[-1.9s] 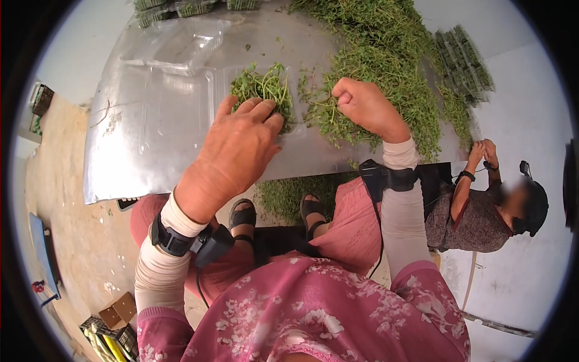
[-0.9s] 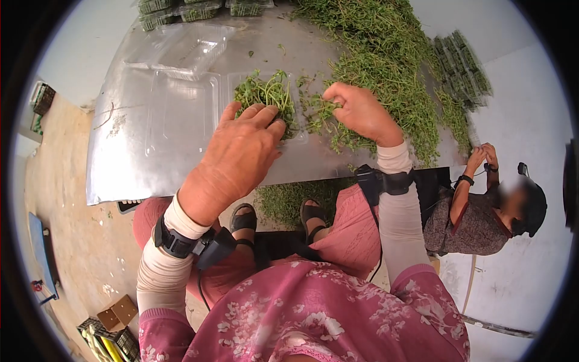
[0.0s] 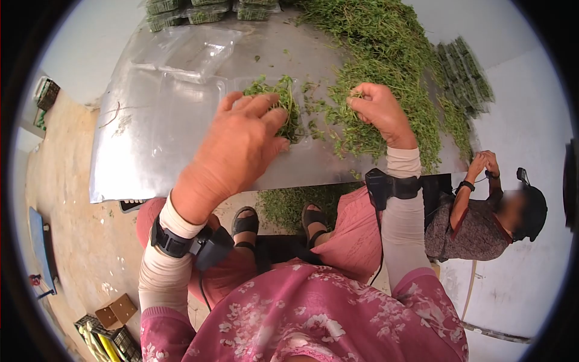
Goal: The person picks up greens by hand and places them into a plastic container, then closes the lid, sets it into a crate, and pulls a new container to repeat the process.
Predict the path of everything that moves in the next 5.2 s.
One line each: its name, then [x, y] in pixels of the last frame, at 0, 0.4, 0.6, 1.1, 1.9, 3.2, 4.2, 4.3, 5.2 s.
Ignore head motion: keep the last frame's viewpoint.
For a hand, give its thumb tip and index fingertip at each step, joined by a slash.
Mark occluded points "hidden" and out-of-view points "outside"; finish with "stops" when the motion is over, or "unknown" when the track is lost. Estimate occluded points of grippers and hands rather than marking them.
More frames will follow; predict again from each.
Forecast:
small bunch of green sprigs: [350, 100] [315, 92] [276, 108] hidden hidden hidden hidden hidden hidden
small bunch of green sprigs: hidden hidden hidden hidden hidden hidden [359, 96] [362, 94] [350, 108]
left hand: [275, 141]/[281, 111] [216, 81]/[214, 73] [219, 88]/[217, 82] [227, 107]/[221, 100] [224, 119]/[231, 105] [248, 124]/[250, 127] [272, 138]/[263, 128] [273, 144]/[264, 130] [256, 136]/[249, 132]
right hand: [347, 99]/[348, 99] [313, 92]/[314, 93] [272, 99]/[272, 98] [327, 93]/[324, 92] [336, 100]/[334, 100] [365, 90]/[364, 91] [354, 101]/[354, 97] [356, 98]/[355, 96] [350, 110]/[355, 106]

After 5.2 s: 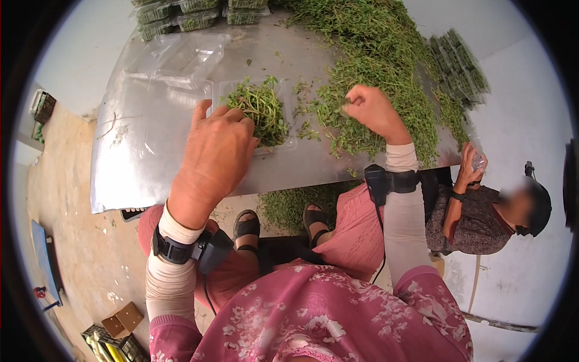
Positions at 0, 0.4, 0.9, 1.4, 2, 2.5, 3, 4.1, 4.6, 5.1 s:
small bunch of green sprigs: [344, 106] [348, 92] [335, 112] hidden hidden [349, 106] [330, 118] [313, 83] hidden hidden
left hand: [250, 140]/[243, 137] [250, 140]/[245, 133] [253, 132]/[250, 126] [252, 134]/[249, 128] [251, 136]/[249, 128] [251, 136]/[248, 128] [251, 136]/[249, 127] [207, 101]/[204, 94] [212, 114]/[218, 106] [222, 115]/[229, 112]
right hand: [343, 109]/[349, 104] [347, 90]/[348, 94] [336, 113]/[344, 113] [339, 121]/[343, 119] [341, 120]/[345, 116] [348, 108]/[349, 105] [333, 126]/[337, 118] [315, 88]/[317, 90] [288, 109]/[284, 99] [318, 101]/[315, 93]

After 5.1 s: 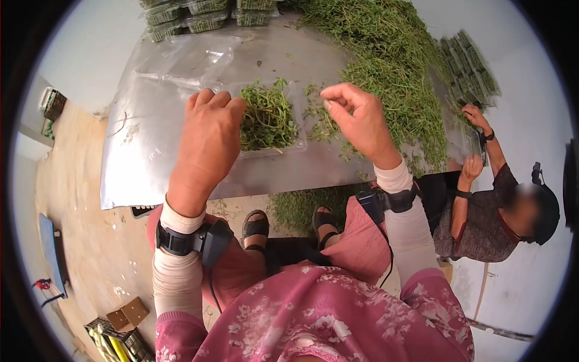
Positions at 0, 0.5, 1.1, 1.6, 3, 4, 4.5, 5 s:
left hand: [231, 117]/[238, 113] [240, 117]/[241, 115] [249, 123]/[246, 119] [253, 123]/[249, 123] [254, 134]/[252, 138] [258, 142]/[261, 127] [240, 135]/[241, 127] [253, 130]/[249, 124]
right hand: [327, 103]/[325, 95] [370, 82]/[367, 78] [353, 120]/[356, 120] [353, 121]/[358, 121] [350, 118]/[355, 119] [348, 116]/[351, 117] [347, 118]/[350, 119] [343, 116]/[339, 109]

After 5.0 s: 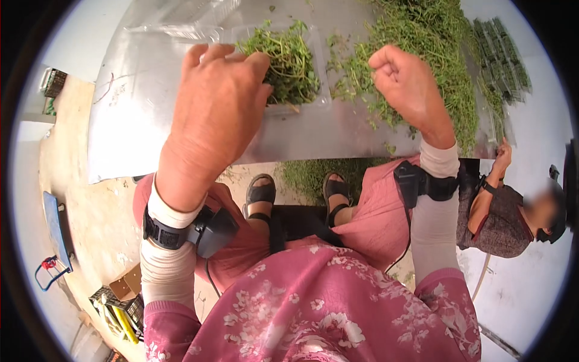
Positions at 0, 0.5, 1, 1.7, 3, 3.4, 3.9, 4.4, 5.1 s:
left hand: [262, 80]/[256, 72] [243, 58]/[247, 47] [274, 80]/[290, 62] [276, 89]/[281, 82] [289, 86]/[296, 59] [309, 115]/[309, 67] [304, 116]/[305, 70] unknown
right hand: [379, 75]/[374, 66] [347, 50]/[345, 40] [331, 69]/[335, 65] [307, 114]/[307, 102] [410, 45]/[411, 42] [402, 46]/[419, 35] [409, 51]/[414, 52] [404, 53]/[405, 54] [398, 78]/[398, 73]

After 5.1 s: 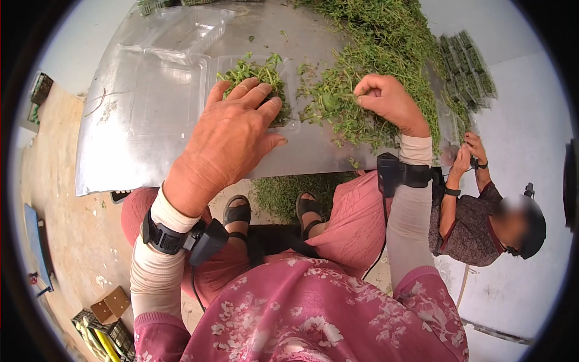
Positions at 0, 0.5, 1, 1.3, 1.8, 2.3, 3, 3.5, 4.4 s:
small bunch of green sprigs: hidden hidden [337, 90] [342, 83] [330, 63] [310, 90] [299, 103] hidden hidden
small bunch of green sprigs: hidden hidden hidden hidden hidden hidden hidden [326, 94] [340, 99]
right hand: [358, 102]/[358, 97] [348, 97]/[342, 84] [341, 96]/[336, 83] [344, 87]/[345, 81] [336, 73]/[336, 67] [317, 94]/[318, 86] [302, 89]/[300, 78] [334, 99]/[337, 95] [348, 102]/[348, 96]

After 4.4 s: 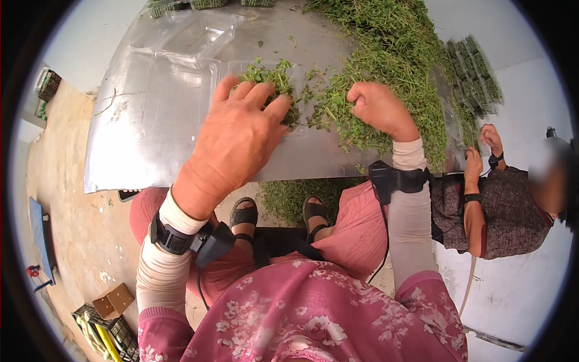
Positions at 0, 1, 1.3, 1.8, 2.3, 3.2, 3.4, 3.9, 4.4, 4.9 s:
small bunch of green sprigs: [347, 104] [362, 84] [345, 56] [279, 81] hidden hidden hidden hidden hidden hidden
left hand: [279, 128]/[281, 106] [271, 126]/[273, 108] [227, 84]/[225, 86] [223, 106]/[220, 98] [245, 121]/[242, 104] [268, 128]/[259, 102] [268, 126]/[259, 105] [269, 125]/[259, 106] [266, 129]/[258, 104] [265, 130]/[258, 105]
right hand: [355, 107]/[356, 101] [363, 85]/[362, 80] [343, 69]/[342, 64] [294, 84]/[291, 72] [269, 117]/[255, 99] [375, 91]/[375, 89] [377, 88]/[378, 88] [355, 94]/[361, 92] [379, 88]/[379, 87] [364, 101]/[372, 100]

